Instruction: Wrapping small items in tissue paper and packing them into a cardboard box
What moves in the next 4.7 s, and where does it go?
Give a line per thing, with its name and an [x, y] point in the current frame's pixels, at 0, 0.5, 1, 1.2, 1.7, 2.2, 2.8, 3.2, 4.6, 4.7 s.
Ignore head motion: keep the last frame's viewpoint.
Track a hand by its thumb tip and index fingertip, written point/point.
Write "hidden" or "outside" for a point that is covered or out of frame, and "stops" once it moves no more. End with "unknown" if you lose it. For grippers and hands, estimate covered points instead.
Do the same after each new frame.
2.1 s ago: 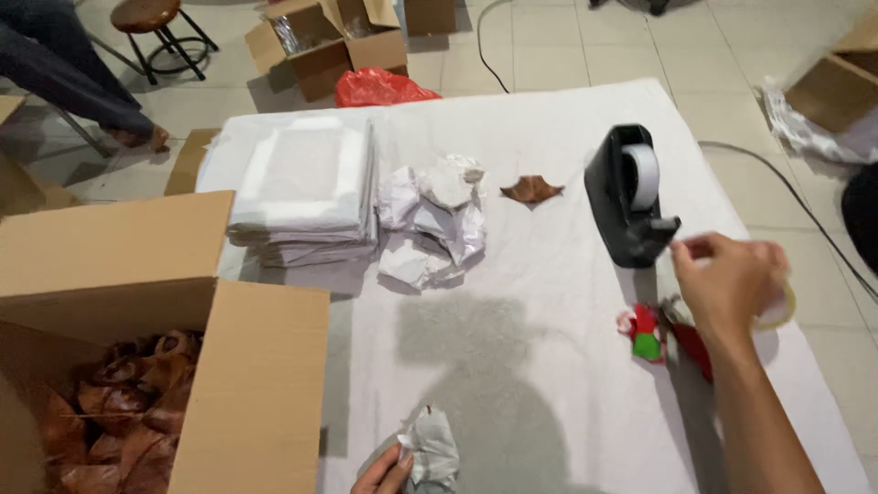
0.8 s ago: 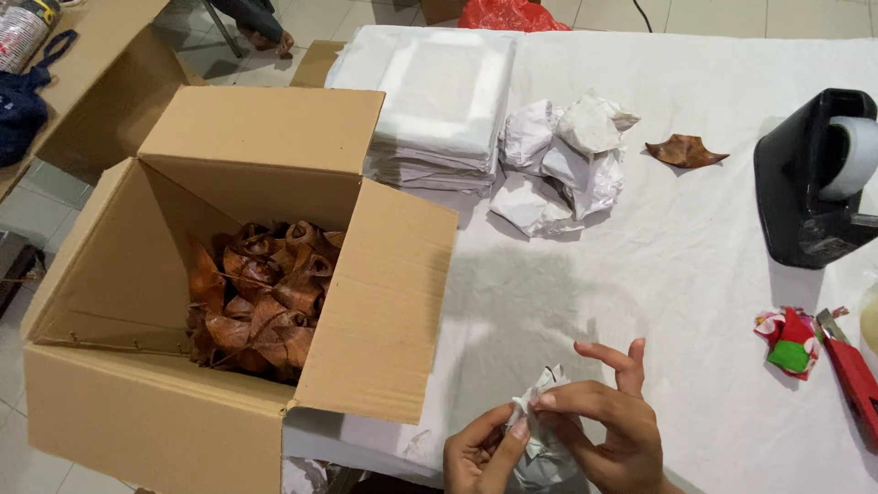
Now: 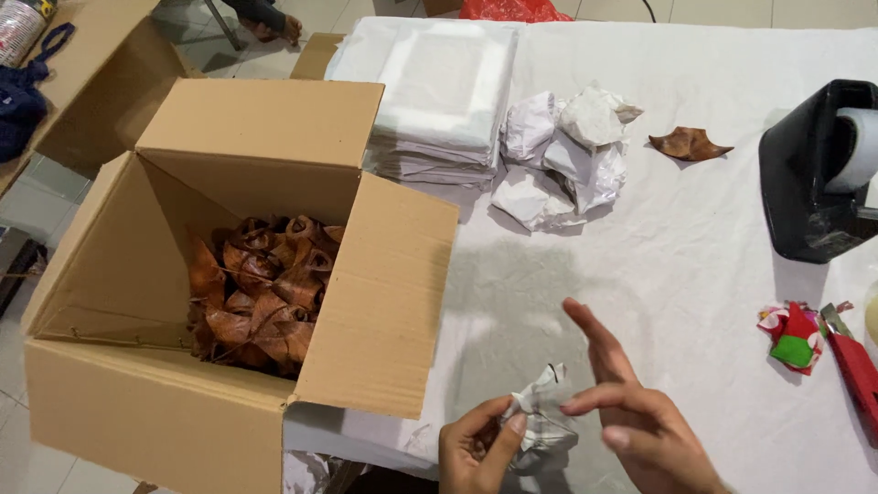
small tissue-wrapped bundle: [543, 417] [537, 422] [535, 436] [549, 428] [538, 436] [519, 423] [519, 405] [527, 390] [545, 125] [545, 125]
left hand: [520, 421]/[518, 404] [525, 428]/[527, 412] [527, 442]/[534, 420] [530, 443]/[537, 424] [529, 448]/[535, 425] [524, 444]/[534, 445] [520, 434]/[521, 441] [521, 434]/[534, 427] [508, 403]/[511, 399] [506, 407]/[512, 413]
right hand: [600, 423]/[566, 407] [547, 421]/[537, 404] [549, 433]/[543, 397] [556, 436]/[602, 359] [559, 430]/[547, 414] [574, 422]/[543, 417] [573, 407]/[557, 409] [556, 395]/[535, 368] [535, 307]/[530, 272] [531, 326]/[518, 296]

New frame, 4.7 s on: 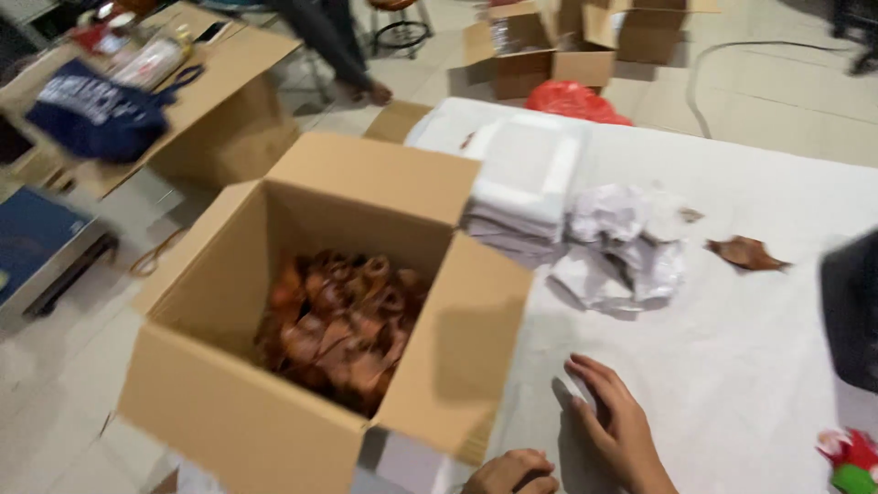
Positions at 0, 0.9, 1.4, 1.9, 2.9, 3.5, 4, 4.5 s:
white tissue paper sheet: hidden outside outside outside outside outside outside [619, 476]
left hand: [550, 476]/[554, 484] [365, 486]/[358, 492] [380, 492]/[371, 473] outside outside outside outside outside
right hand: [578, 398]/[567, 366] outside outside outside outside outside unknown

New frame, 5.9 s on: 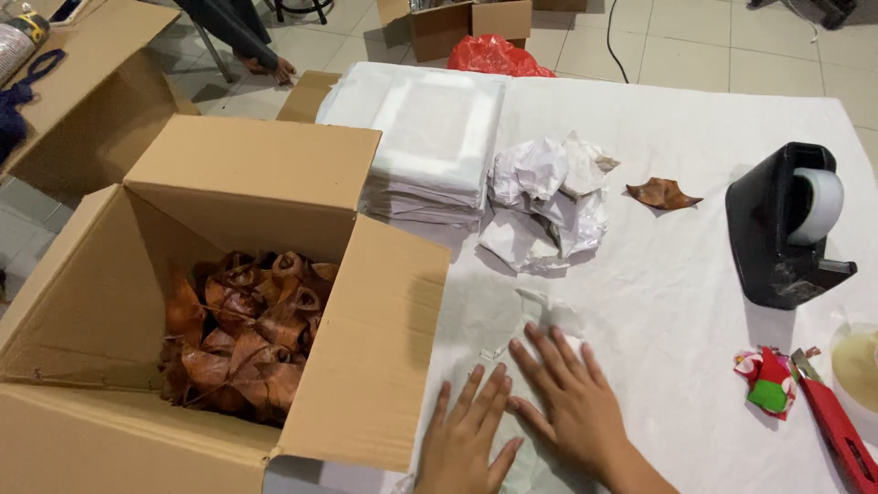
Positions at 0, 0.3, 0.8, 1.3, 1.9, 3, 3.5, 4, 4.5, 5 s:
white tissue paper sheet: [528, 370] [531, 386] [535, 384] [535, 384] [535, 384] [529, 390] [530, 361] [525, 359] [534, 358] [537, 351]
small brown pointed ornament: [663, 195] [663, 195] [663, 195] [658, 195] [553, 354] stops
left hand: [521, 441]/[509, 381] [527, 472]/[489, 373] [536, 476]/[488, 373] [508, 460]/[495, 398] [513, 464]/[502, 395] [500, 475]/[493, 445] [481, 394]/[472, 416] [477, 375]/[466, 386] [473, 387]/[513, 356] [513, 395]/[517, 357]
right hand: [513, 400]/[516, 340] [528, 384]/[549, 307] [647, 253]/[672, 216] [645, 213]/[641, 191] [566, 376]/[545, 337] [588, 403]/[578, 402] [578, 376]/[579, 380] [570, 374]/[579, 373] [571, 375]/[566, 367] [548, 323]/[566, 307]

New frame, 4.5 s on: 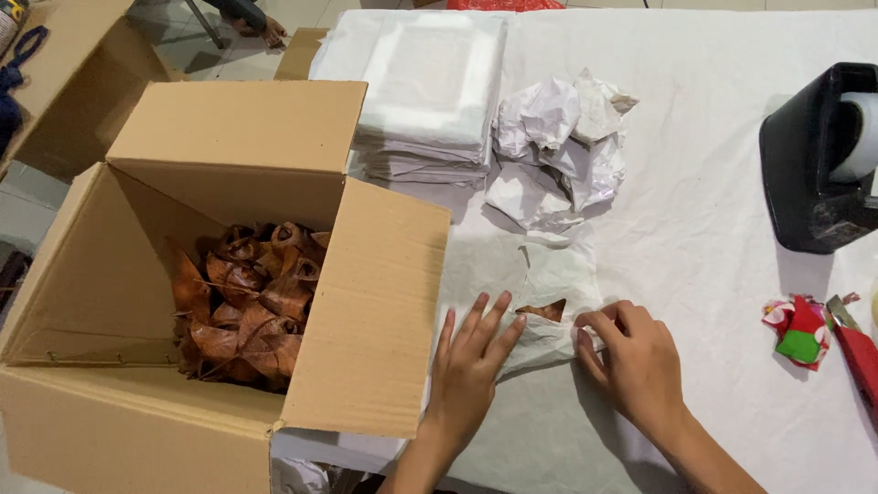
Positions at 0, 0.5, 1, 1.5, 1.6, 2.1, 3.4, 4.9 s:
white tissue paper sheet: [546, 318] [549, 311] [558, 314] [539, 330] [531, 346] [538, 363] [539, 357] [540, 405]
left hand: [484, 350]/[523, 317] [524, 357]/[528, 318] [524, 359]/[529, 322] [525, 383]/[537, 350] [515, 385]/[532, 362] [525, 375]/[520, 318] [510, 381]/[536, 341] [486, 372]/[523, 374]
right hand: [585, 334]/[581, 326] [561, 281]/[580, 264] [571, 286]/[577, 288] [597, 341]/[558, 307] [580, 366]/[541, 334] [572, 400]/[534, 378] [574, 372]/[556, 362] [580, 393]/[546, 378]

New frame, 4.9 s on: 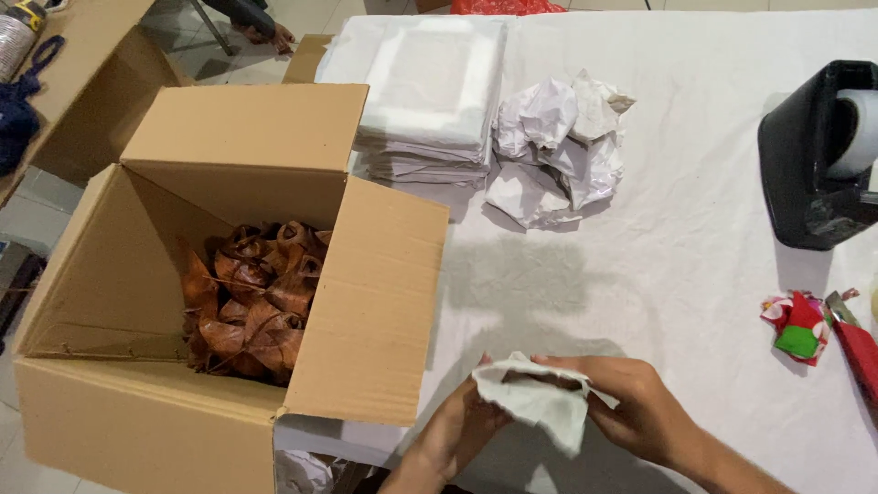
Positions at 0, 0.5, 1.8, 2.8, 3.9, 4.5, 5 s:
white tissue paper sheet: [539, 398] [538, 445] [534, 419] [537, 404] [545, 407] [539, 391] [537, 392]
left hand: [487, 367]/[524, 370] [520, 383]/[548, 374] [517, 379]/[529, 361] [537, 424]/[539, 363] [541, 420]/[536, 388] [540, 413]/[540, 396] [533, 404]/[534, 381]
right hand: [579, 386]/[545, 371] [554, 399]/[524, 401] [549, 466]/[510, 457] [520, 415]/[550, 398] [549, 413]/[533, 360] [548, 410]/[535, 371] [556, 404]/[539, 363]

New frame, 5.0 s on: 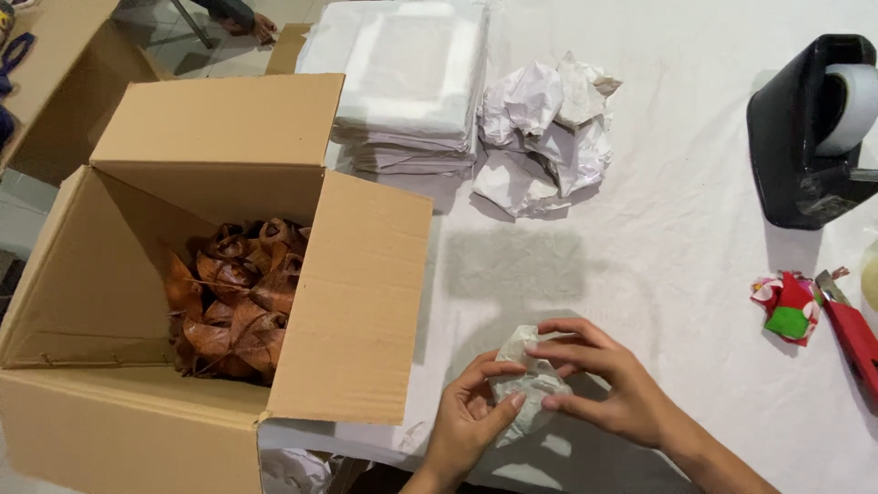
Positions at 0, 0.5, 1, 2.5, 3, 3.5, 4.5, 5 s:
left hand: [523, 395]/[524, 372] [524, 393]/[515, 362] [529, 394]/[530, 369] [514, 388]/[507, 364] [514, 388]/[506, 366] [518, 384]/[514, 360] [518, 404]/[522, 371] [526, 403]/[529, 374]
right hand: [545, 395]/[528, 354] [539, 398]/[526, 356] [539, 390]/[529, 360] outside [855, 195]/[853, 212] [695, 294]/[685, 295] [523, 377]/[556, 374] [530, 374]/[546, 371]

